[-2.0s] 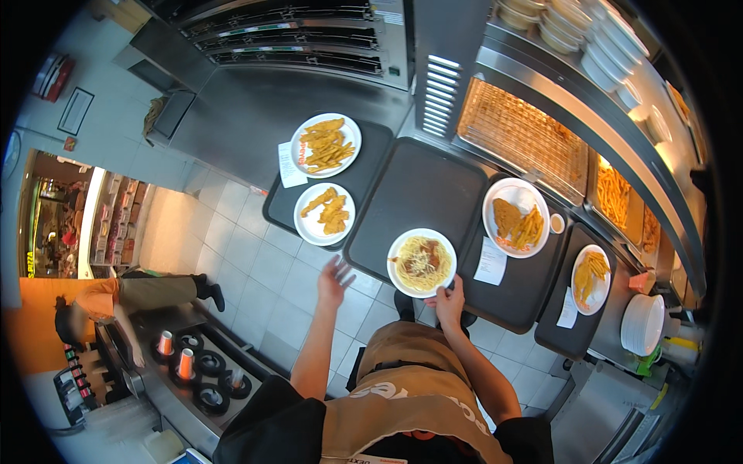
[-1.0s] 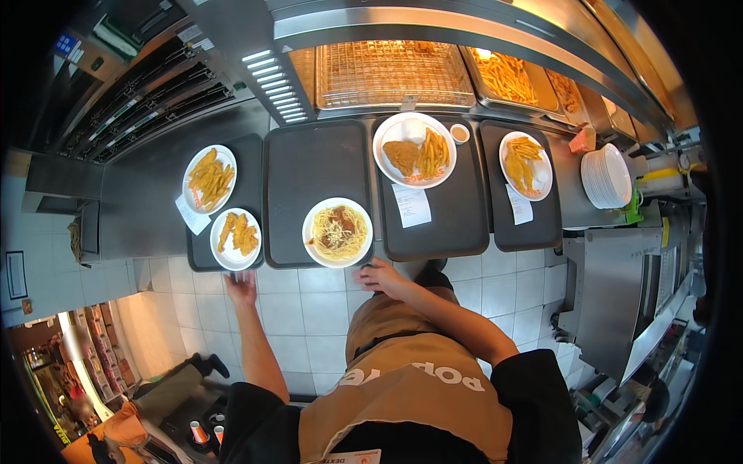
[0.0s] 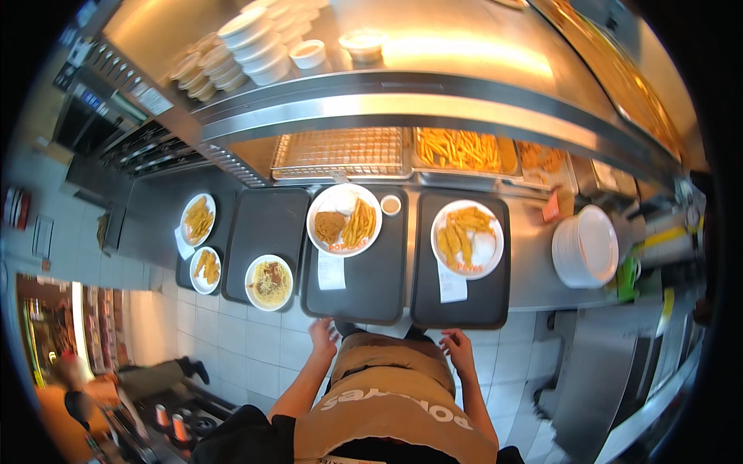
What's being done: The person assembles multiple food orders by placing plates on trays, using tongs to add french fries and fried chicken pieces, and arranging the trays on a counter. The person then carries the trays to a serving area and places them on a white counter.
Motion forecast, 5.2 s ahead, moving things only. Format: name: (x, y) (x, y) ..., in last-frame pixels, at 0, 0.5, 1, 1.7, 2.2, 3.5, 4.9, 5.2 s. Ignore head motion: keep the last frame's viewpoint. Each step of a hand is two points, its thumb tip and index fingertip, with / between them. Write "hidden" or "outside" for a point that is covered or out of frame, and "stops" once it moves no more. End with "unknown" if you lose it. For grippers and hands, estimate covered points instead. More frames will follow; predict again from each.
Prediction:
dark tray with plate of fried chicken, rice and fries, gravy cup and receipt: (355, 253) (358, 265) (341, 292) (255, 343) (230, 356) (172, 388) (89, 327) (84, 325)
dark tray with plate of chicken tenders, rice and fries and receipt: (461, 259) (461, 259) (461, 259) (461, 259) (472, 256) (231, 307) (109, 308) (103, 296)
left hand: (329, 317)/(326, 316) (346, 329)/(348, 320) (321, 373)/(322, 357) (260, 418)/(257, 402) (244, 428)/(239, 412) (205, 434)/(197, 422) (96, 350)/(96, 345) (91, 347)/(91, 344)
right hand: (445, 338)/(442, 333) (482, 341)/(478, 341) (477, 333)/(474, 330) (467, 327)/(464, 320) (481, 309)/(482, 306) (307, 359)/(304, 337) (131, 323)/(132, 313) (121, 303)/(122, 297)

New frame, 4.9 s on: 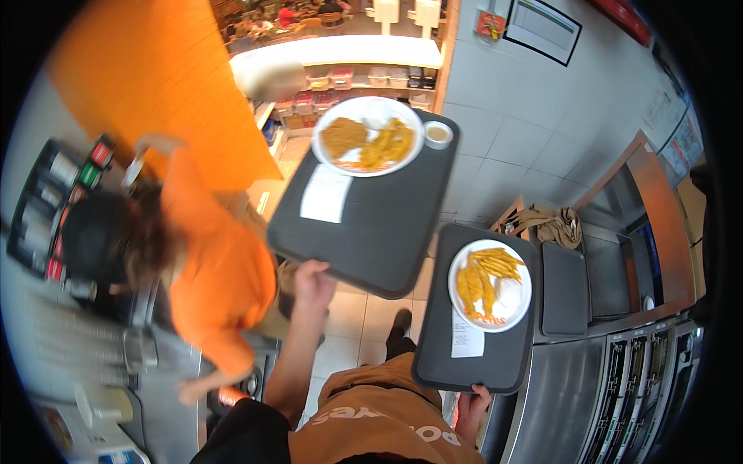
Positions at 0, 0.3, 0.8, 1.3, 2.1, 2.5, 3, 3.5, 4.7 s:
dark tray with plate of fried chicken, rice and fries, gravy cup and receipt: (366, 203) (323, 143) (296, 137) (305, 124) (354, 65) (354, 60) (360, 49) (355, 45) (355, 45)
dark tray with plate of chicken tenders, rice and fries and receipt: (477, 309) (446, 210) (397, 128) (400, 106) (410, 59) (400, 54) (393, 46) (387, 42) (387, 42)
left hand: (320, 266)/(324, 239) (294, 200)/(294, 182) (282, 177)/(281, 168) (297, 153)/(295, 147) (351, 75)/(347, 73) (352, 70)/(351, 69) (362, 57)/(364, 59) (372, 65)/(376, 66) (343, 134)/(341, 136)
right hand: (475, 390)/(482, 369) (464, 285)/(466, 269) (424, 174)/(424, 168) (417, 143)/(416, 140) (421, 76)/(424, 74) (412, 69)/(413, 68) (409, 58)/(408, 61) (394, 76)/(392, 79) (365, 75)/(367, 72)

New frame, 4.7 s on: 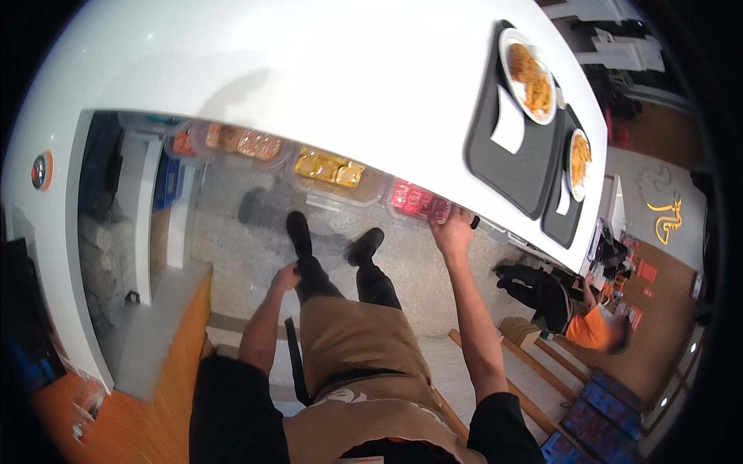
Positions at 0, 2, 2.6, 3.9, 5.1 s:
left hand: (300, 278)/(295, 264) (460, 298)/(458, 294) (381, 412)/(378, 402) outside outside
right hand: (437, 211)/(452, 202) (347, 274)/(347, 269) (348, 364)/(350, 360) outside outside

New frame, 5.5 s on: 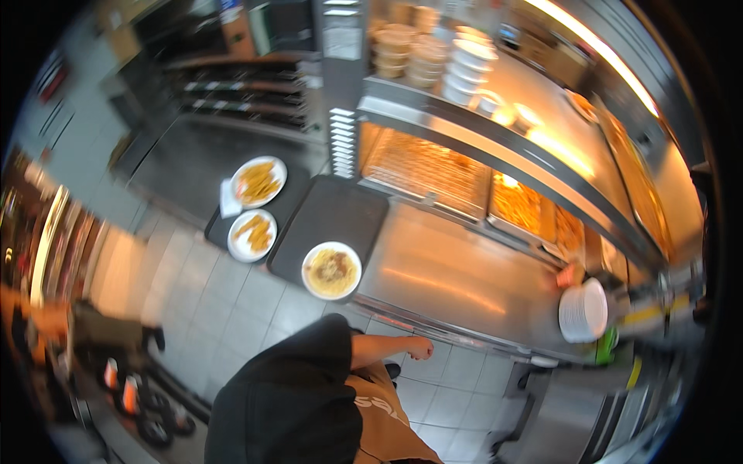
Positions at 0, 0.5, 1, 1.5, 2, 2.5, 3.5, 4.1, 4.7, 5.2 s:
left hand: (421, 356)/(421, 357) (340, 334)/(342, 330) (267, 313)/(271, 315) (260, 300)/(264, 301) (276, 370)/(280, 370) (272, 399)/(274, 398) (197, 392)/(201, 393) (307, 353)/(313, 350) (420, 378)/(423, 372) (447, 314)/(446, 310)
right hand: (406, 419)/(403, 417) (494, 318)/(494, 325) (355, 272)/(355, 268) (260, 270)/(260, 269) (283, 327)/(282, 326) (290, 347)/(289, 347) unknown

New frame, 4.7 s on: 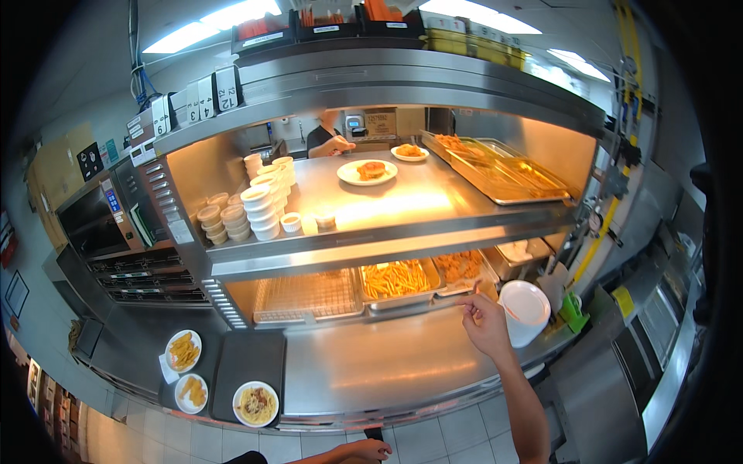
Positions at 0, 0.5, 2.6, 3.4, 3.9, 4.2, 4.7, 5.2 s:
white plate with chicken sandwich: (367, 173) (367, 173) (374, 173) (453, 258) (449, 319) (425, 347) (401, 368) (405, 353)
left hand: (385, 458)/(390, 453) (382, 398)/(383, 395) (367, 390)/(365, 386) (356, 395)/(357, 391) (371, 383)/(374, 379) (377, 358)/(391, 365) (375, 378)/(376, 376) (422, 400)/(420, 394)
right hand: (466, 313)/(461, 303) (380, 201)/(378, 198) (389, 178)/(391, 179) (492, 256)/(494, 245) (489, 333)/(497, 319) (453, 368)/(462, 356) (512, 362)/(516, 355) (541, 327)/(543, 323)

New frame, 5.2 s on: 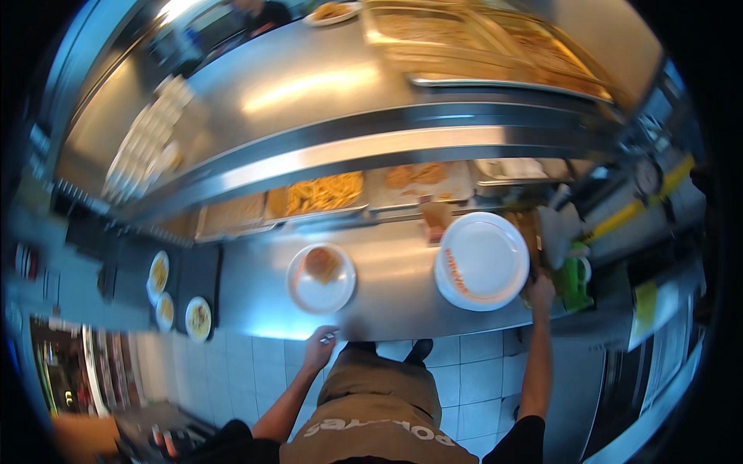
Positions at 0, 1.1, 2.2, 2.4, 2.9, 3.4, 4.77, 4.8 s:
metal tongs: hidden (290, 207) (276, 175) (313, 189) (319, 196) (314, 198) (292, 278) (293, 279)
bunch of french fries: hidden hidden hidden hidden hidden (331, 196) (311, 289) (311, 289)
left hand: (334, 336)/(335, 328) (286, 226)/(274, 222) (295, 174)/(292, 166) (295, 192)/(299, 186) (300, 205)/(312, 184) (299, 208)/(313, 188) (266, 276)/(286, 264) (268, 278)/(288, 267)
right hand: (530, 277)/(536, 271) (393, 302)/(400, 292) (405, 298)/(411, 289) stops

